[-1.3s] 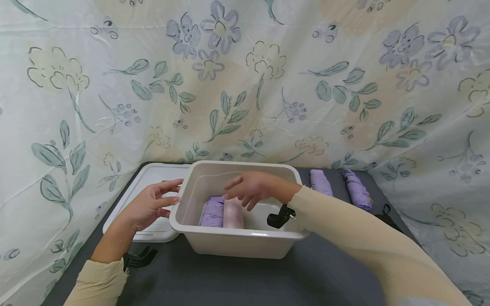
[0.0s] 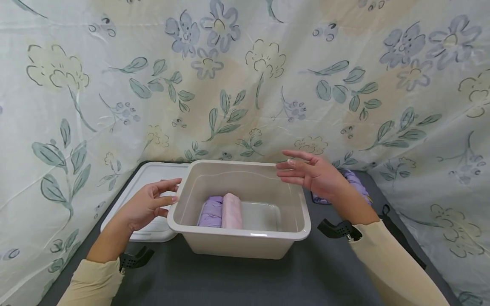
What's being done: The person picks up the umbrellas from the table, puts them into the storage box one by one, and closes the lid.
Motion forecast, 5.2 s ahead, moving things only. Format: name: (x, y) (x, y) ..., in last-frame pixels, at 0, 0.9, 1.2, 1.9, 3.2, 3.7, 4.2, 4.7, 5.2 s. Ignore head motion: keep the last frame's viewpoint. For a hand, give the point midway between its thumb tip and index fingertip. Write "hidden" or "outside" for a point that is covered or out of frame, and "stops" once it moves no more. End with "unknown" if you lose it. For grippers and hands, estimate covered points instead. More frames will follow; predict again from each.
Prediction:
black folded umbrella: (398, 238) (398, 238) (398, 238) (398, 238) hidden hidden (386, 232) (389, 235) (383, 230)
right hand: (287, 157) (342, 180) (353, 186) (377, 205) unknown

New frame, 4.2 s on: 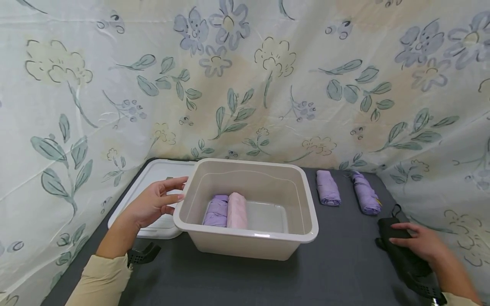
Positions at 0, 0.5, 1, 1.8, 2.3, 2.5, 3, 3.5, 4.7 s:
black folded umbrella: (403, 247) (402, 248) (398, 245) (376, 221) (360, 213) (355, 210) (344, 194) (323, 188) (271, 190)
right hand: (395, 234) (392, 234) (389, 232) (375, 207) (361, 198) (355, 195) (345, 179) (322, 172) (267, 175)

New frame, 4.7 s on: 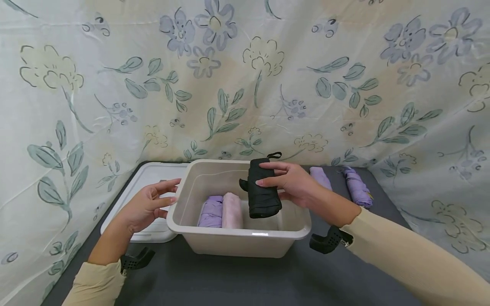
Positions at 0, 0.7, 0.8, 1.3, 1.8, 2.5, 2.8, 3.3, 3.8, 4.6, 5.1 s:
black folded umbrella: (263, 188) (249, 193) (247, 195) (243, 199) (239, 204) (237, 209) (236, 209) (242, 211) (247, 214) stops
right hand: (260, 174) (244, 180) (243, 182) (239, 187) (233, 194) (232, 199) (232, 201) (232, 201) (239, 197) (274, 165) (312, 158)

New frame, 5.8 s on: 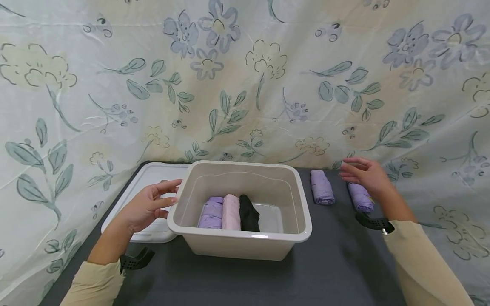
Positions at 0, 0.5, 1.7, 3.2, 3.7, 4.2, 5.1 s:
right hand: (345, 163) (354, 170) (359, 181) (355, 187) (354, 186) stops

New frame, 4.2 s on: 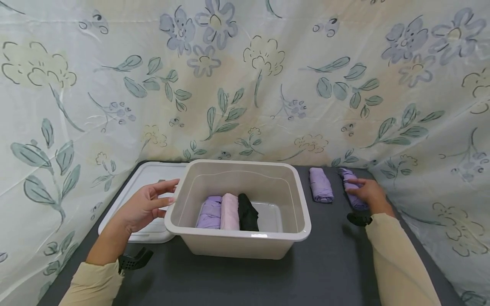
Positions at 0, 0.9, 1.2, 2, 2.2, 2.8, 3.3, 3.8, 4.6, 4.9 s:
purple folded umbrella with dark stripes: (354, 190) (352, 191) (351, 192) (348, 196) (349, 195) (339, 198) (336, 196) (331, 191) (309, 182) (302, 183)
right hand: (353, 185) (350, 186) (349, 188) (349, 190) (348, 189) (337, 191) (337, 184) (333, 175) (310, 168) (300, 167)

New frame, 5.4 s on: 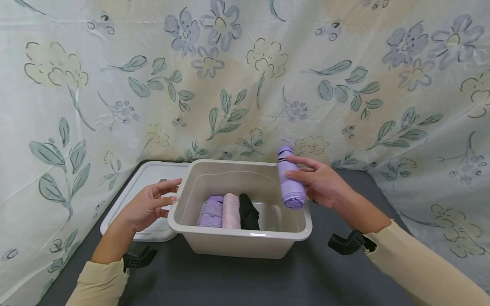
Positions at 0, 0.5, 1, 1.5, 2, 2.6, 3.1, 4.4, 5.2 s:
purple folded umbrella with dark stripes: (291, 178) (285, 179) (275, 179) (269, 186) (264, 192) (260, 202) (259, 205) (259, 213) (267, 214)
right hand: (288, 164) (280, 166) (271, 167) (261, 176) (255, 183) (251, 194) (249, 198) (248, 206) (248, 194)

